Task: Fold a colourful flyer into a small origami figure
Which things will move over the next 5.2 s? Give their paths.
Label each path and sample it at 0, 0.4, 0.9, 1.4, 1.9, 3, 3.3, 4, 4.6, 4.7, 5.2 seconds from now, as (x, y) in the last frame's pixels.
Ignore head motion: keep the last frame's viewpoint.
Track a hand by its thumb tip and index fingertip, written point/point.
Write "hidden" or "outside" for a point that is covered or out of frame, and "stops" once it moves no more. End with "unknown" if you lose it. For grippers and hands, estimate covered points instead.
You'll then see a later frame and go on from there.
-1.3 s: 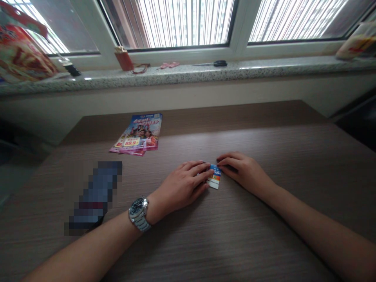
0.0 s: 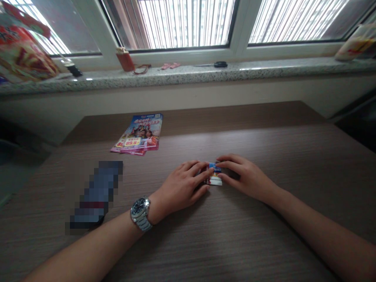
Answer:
small folded colourful flyer: (213, 175) (212, 171) (211, 170) (211, 174) (213, 182) (215, 190) (214, 191) (215, 190) (214, 189) (215, 189) (211, 187)
left hand: (210, 188)/(217, 170) (207, 183)/(215, 171) (207, 181)/(214, 171) (208, 177)/(211, 173) (205, 175)/(210, 171) (211, 177)/(210, 178) (211, 178)/(209, 180) (213, 177)/(211, 181) (210, 175)/(208, 179) stops
right hand: (221, 175)/(215, 168) (219, 178)/(212, 173) (219, 181)/(209, 177) (221, 177)/(212, 174) (220, 175)/(215, 177) (215, 181)/(213, 181) (214, 182)/(213, 182) (215, 182)/(214, 183) (216, 178)/(213, 183) (216, 179)/(214, 183) (217, 175)/(214, 180)

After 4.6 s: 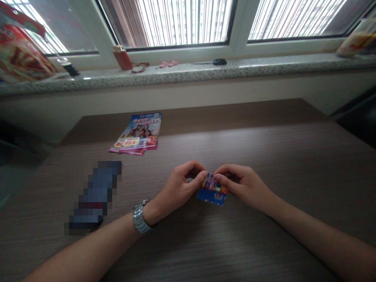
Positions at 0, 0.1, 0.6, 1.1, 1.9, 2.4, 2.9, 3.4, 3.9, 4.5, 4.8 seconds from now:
small folded colourful flyer: (213, 189) (214, 189) (210, 187) (211, 190) (210, 180) (209, 186) (215, 179) (212, 176) (211, 178) (206, 178) (207, 184)
left hand: (209, 175)/(207, 179) (209, 175)/(208, 180) (208, 174)/(206, 178) (211, 178)/(210, 181) (205, 168)/(203, 171) (206, 171)/(205, 175) (209, 174)/(210, 173) (204, 169)/(205, 167) (204, 168)/(205, 165) (202, 168)/(202, 166) (205, 170)/(207, 168)
right hand: (215, 178)/(212, 182) (215, 178)/(213, 183) (216, 175)/(214, 179) (215, 177)/(215, 182) (219, 169)/(217, 173) (215, 173)/(211, 175) (218, 167)/(218, 170) (219, 168)/(219, 172) (219, 166)/(219, 171) (217, 170)/(214, 170) (213, 174)/(212, 176)

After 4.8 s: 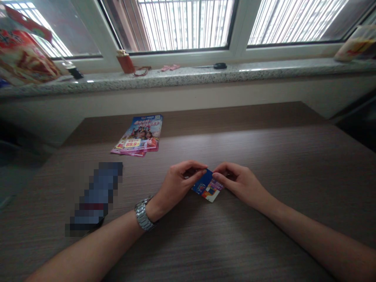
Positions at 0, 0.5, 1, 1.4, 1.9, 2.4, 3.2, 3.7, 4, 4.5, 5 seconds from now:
small folded colourful flyer: (208, 186) (215, 176) (214, 173) (213, 174) (214, 173) (214, 173) (214, 173) (213, 173) stops
left hand: (206, 172)/(208, 170) (210, 189)/(217, 180) (211, 196)/(218, 177) (215, 207)/(220, 182) (214, 205)/(220, 182) (213, 203)/(220, 182) (213, 203)/(220, 183) (212, 204)/(219, 181) (213, 206)/(220, 180) (212, 201)/(219, 178) (212, 203)/(219, 179)
right hand: (214, 176)/(213, 178) (220, 167)/(221, 169) (219, 168)/(213, 160) (220, 170)/(210, 161) (223, 171)/(212, 161) (226, 172)/(214, 163) (229, 174)/(218, 169) (225, 171)/(215, 164) (220, 177)/(208, 160) (215, 180)/(207, 161) (216, 177)/(208, 160)

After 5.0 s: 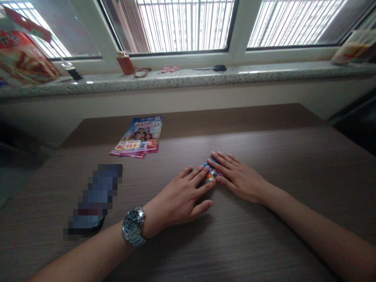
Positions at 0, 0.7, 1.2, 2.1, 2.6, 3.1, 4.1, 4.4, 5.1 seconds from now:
small folded colourful flyer: (212, 172) (214, 172) (214, 172) (211, 169) (203, 166) (204, 166) (209, 172) stops
left hand: (213, 205)/(220, 180) (211, 202)/(219, 185) (212, 198)/(220, 184) (208, 189)/(210, 171) (202, 179)/(202, 160) (205, 183)/(207, 169) (206, 188)/(211, 174) (206, 187)/(211, 175) (206, 185)/(210, 178)
right hand: (216, 178)/(209, 161) (219, 175)/(211, 157) (218, 174)/(211, 157) (220, 176)/(211, 158) (221, 183)/(210, 171) (220, 184)/(209, 173) (220, 182)/(210, 177) (220, 182)/(210, 178) (219, 185)/(211, 180)

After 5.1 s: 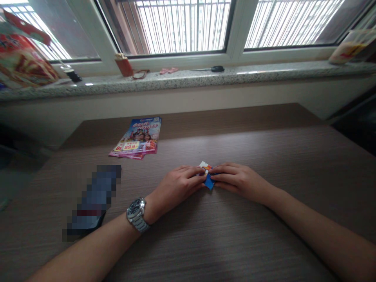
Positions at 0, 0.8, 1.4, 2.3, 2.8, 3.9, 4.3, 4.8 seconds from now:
small folded colourful flyer: (207, 175) (207, 177) (208, 177) (209, 181) (208, 180) (209, 184) (210, 182) (210, 181)
left hand: (204, 186)/(208, 179) (203, 184)/(205, 178) (202, 179)/(201, 177) (200, 177)/(200, 175) (200, 177)/(205, 172) (204, 180)/(209, 174) (203, 178)/(206, 170) (204, 175)/(206, 170)
right hand: (217, 186)/(209, 181) (218, 182)/(214, 183) (216, 178)/(213, 178) (214, 174)/(210, 169) (214, 174)/(205, 170) (211, 179)/(209, 170) (214, 179)/(213, 169) (214, 178)/(214, 163)

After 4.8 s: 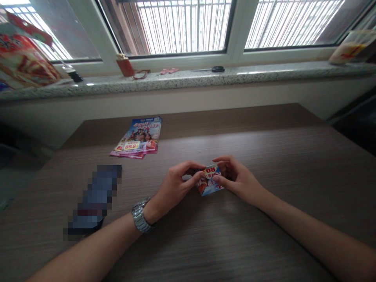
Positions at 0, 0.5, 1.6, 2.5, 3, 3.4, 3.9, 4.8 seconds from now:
left hand: (204, 175)/(206, 169) (207, 177)/(207, 169) (206, 173)/(207, 172) (205, 177)/(204, 174) (207, 177)/(205, 176) (206, 174)/(205, 174) (206, 174)/(204, 178) (201, 169)/(206, 172)
right hand: (214, 178)/(214, 163) (215, 173)/(215, 174) (216, 173)/(215, 175) (214, 176)/(213, 177) (214, 176)/(214, 178) (215, 175)/(214, 177) (215, 175)/(214, 178) (217, 172)/(216, 175)

